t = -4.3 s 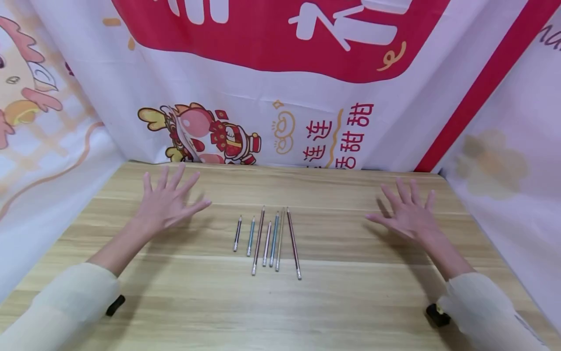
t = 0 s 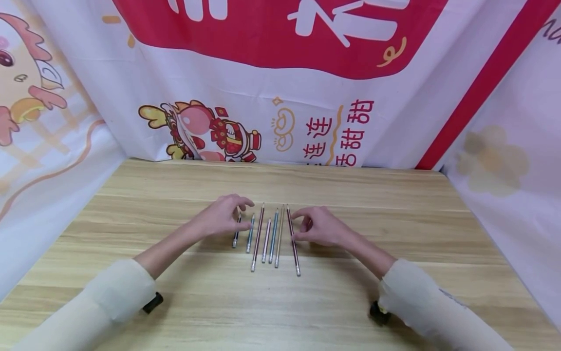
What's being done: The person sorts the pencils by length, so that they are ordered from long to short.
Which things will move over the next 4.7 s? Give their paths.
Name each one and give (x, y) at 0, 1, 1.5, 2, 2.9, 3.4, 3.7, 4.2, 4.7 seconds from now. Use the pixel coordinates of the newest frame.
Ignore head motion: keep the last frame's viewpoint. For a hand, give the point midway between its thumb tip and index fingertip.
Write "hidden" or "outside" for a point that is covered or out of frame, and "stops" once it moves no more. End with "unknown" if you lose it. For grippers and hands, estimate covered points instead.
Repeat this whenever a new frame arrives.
long red pencil: (293, 240) (295, 239) (300, 238) (303, 238) (317, 234) (320, 235) (323, 235) (324, 234) (329, 233)
left hand: (250, 214) (260, 220) (261, 221) (261, 222) (261, 225) (261, 225) (261, 224) (258, 227) (261, 222)
right hand: (287, 229) (284, 233) (288, 231) (292, 230) (306, 225) (311, 223) (313, 225) (314, 225) (320, 224)

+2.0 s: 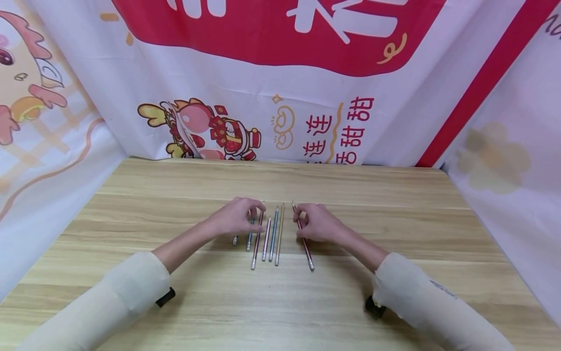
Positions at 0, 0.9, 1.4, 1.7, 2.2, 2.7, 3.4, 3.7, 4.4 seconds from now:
long red pencil: (302, 236) (316, 233) (320, 233) (322, 233) (324, 232) (329, 231) (341, 231) (347, 231) (350, 230)
long red pencil: (258, 236) (258, 235) (258, 234) (259, 234) (257, 233) (256, 230) (255, 226) stops
right hand: (292, 228) (306, 223) (311, 222) (313, 223) (314, 223) (320, 222) (332, 222) (337, 221) (341, 221)

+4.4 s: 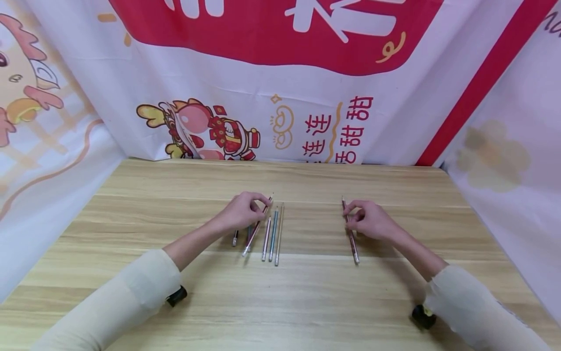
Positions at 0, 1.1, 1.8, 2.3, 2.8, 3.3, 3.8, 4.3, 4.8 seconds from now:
long red pencil: (350, 230) (363, 228) (376, 226) stops
long red pencil: (258, 225) (274, 225) (295, 224) (307, 223) (323, 222) (334, 221) (346, 225) (355, 226) (362, 226)
left hand: (264, 212) (278, 209) (297, 210) (310, 209) (325, 208) (335, 209) (348, 213) (354, 214) (360, 214)
right hand: (341, 221) (353, 220) (364, 218) stops

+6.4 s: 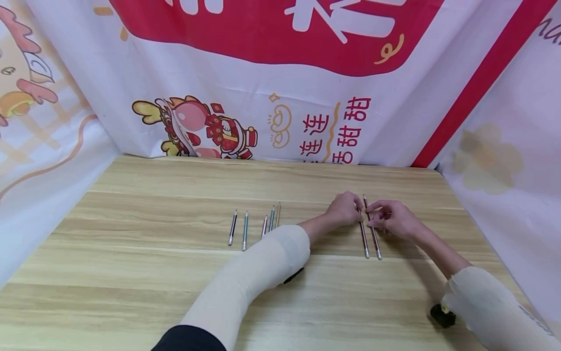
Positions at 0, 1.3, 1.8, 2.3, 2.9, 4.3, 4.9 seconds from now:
yellow pencil: (277, 226) (277, 226) (277, 226) (277, 226) (277, 226) (277, 226) (278, 239)
left hand: (357, 215) (347, 209) (330, 203) (312, 200) (292, 199) (268, 206) (264, 208)
right hand: (362, 218) (364, 214) (354, 210) (340, 212) (319, 217) (279, 220) (271, 223)

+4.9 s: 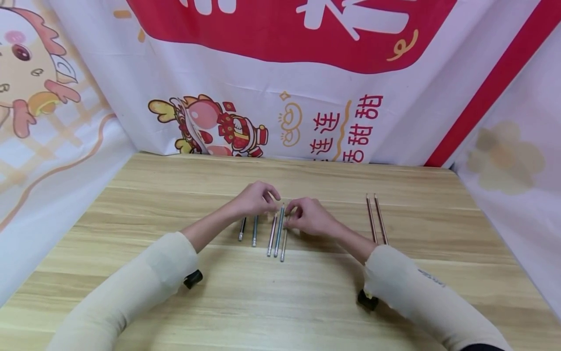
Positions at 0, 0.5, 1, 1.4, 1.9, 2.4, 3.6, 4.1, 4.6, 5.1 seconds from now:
yellow pencil: (286, 231) (297, 230) (296, 228) (300, 227) (308, 226) (319, 224) (330, 221) (338, 222) (343, 224) (347, 223)
left hand: (274, 205) (275, 206) (276, 206) (277, 207) (279, 212) (283, 216) (288, 221) stops
right hand: (280, 221) (286, 221) (288, 219) (289, 219) (296, 217) (306, 213) (320, 214) (329, 214) (335, 214) (338, 214)

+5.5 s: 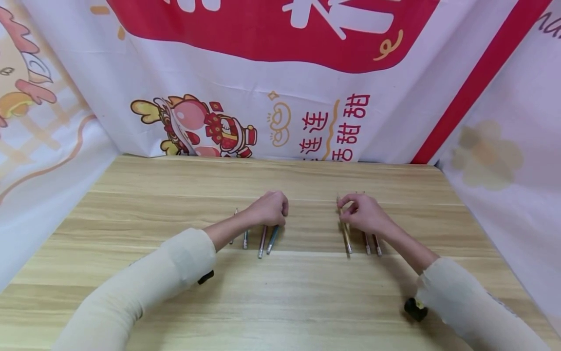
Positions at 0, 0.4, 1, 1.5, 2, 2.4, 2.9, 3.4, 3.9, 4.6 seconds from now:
longer teal pencil: (277, 228) (280, 226) (289, 221) (299, 221) (304, 224) (309, 224) (314, 223) (321, 224) (325, 226) (333, 227)
left hand: (280, 220) (284, 218) (293, 211) (301, 211) (306, 212) (311, 212) (316, 212) (322, 213) (326, 214) (333, 215)

